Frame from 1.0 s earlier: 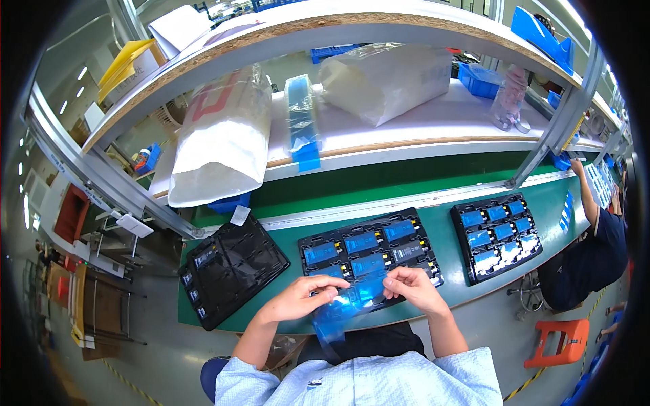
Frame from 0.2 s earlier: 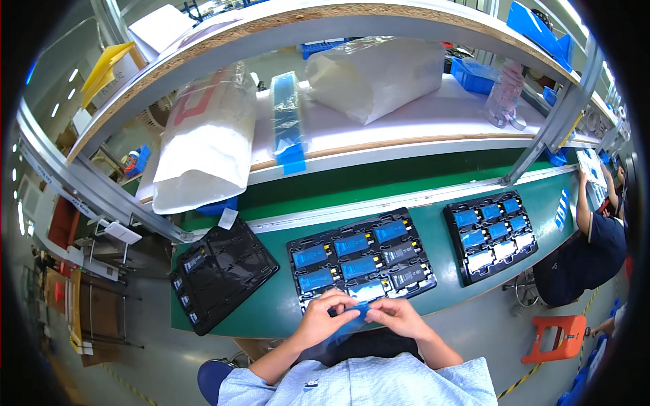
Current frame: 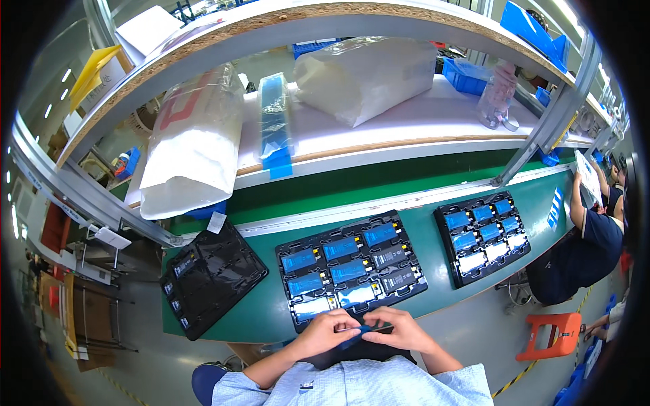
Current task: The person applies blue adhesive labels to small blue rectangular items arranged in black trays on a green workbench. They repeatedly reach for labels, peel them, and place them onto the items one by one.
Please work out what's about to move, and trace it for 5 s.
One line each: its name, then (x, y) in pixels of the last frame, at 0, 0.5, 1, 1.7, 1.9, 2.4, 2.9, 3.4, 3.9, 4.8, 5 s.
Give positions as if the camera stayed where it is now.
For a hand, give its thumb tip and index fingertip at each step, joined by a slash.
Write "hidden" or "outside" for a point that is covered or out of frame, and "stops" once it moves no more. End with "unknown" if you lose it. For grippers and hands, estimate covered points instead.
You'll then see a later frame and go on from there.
clear backing strip with blue labels: (348, 342) (351, 345) (324, 328) (323, 339) (325, 340) (327, 339) (329, 338) (366, 318) (355, 330) (357, 330) (352, 329)
blue adhesive film label: (361, 333) (363, 337) (395, 255) (387, 261) (387, 261) (387, 261) (384, 260) (389, 257) stops
blue adhesive film label: hidden hidden hidden hidden hidden hidden hidden hidden (367, 319) (383, 315) (405, 301)
left hand: (357, 333)/(358, 328) (359, 327)/(365, 328) (323, 285)/(328, 287) (365, 286)/(366, 271) (366, 285)/(368, 269) (361, 289)/(374, 268) (361, 288)/(372, 268) (363, 314)/(368, 299) (364, 321)/(365, 306) (364, 311)/(349, 313) (348, 305)/(337, 315)
right hand: (368, 331)/(366, 324) (382, 333)/(374, 326) (410, 246)/(410, 251) (398, 249)/(400, 253) (398, 250)/(400, 253) (398, 250)/(399, 252) (398, 251)/(406, 242) (403, 298)/(399, 299) (375, 306)/(368, 308) (398, 316)/(400, 313) (421, 300)/(424, 300)

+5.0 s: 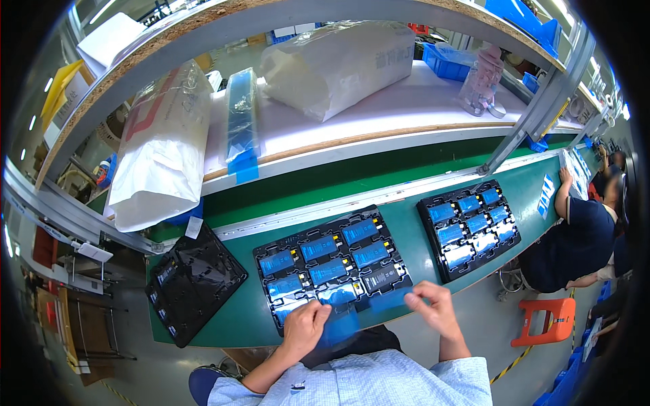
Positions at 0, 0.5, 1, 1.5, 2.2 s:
clear backing strip with blue labels: (335, 331) (346, 331) (352, 327) (354, 326) (325, 332)
blue adhesive film label: (389, 300) (382, 277) stops
left hand: (330, 307)/(319, 317) (358, 307)/(360, 296) (360, 304)/(361, 288) (358, 307)/(366, 286) (322, 308)/(311, 282)
right hand: (406, 300)/(409, 299) (396, 272)/(397, 277) (393, 274)/(395, 276) (393, 275)/(396, 276) (409, 260)/(412, 262)

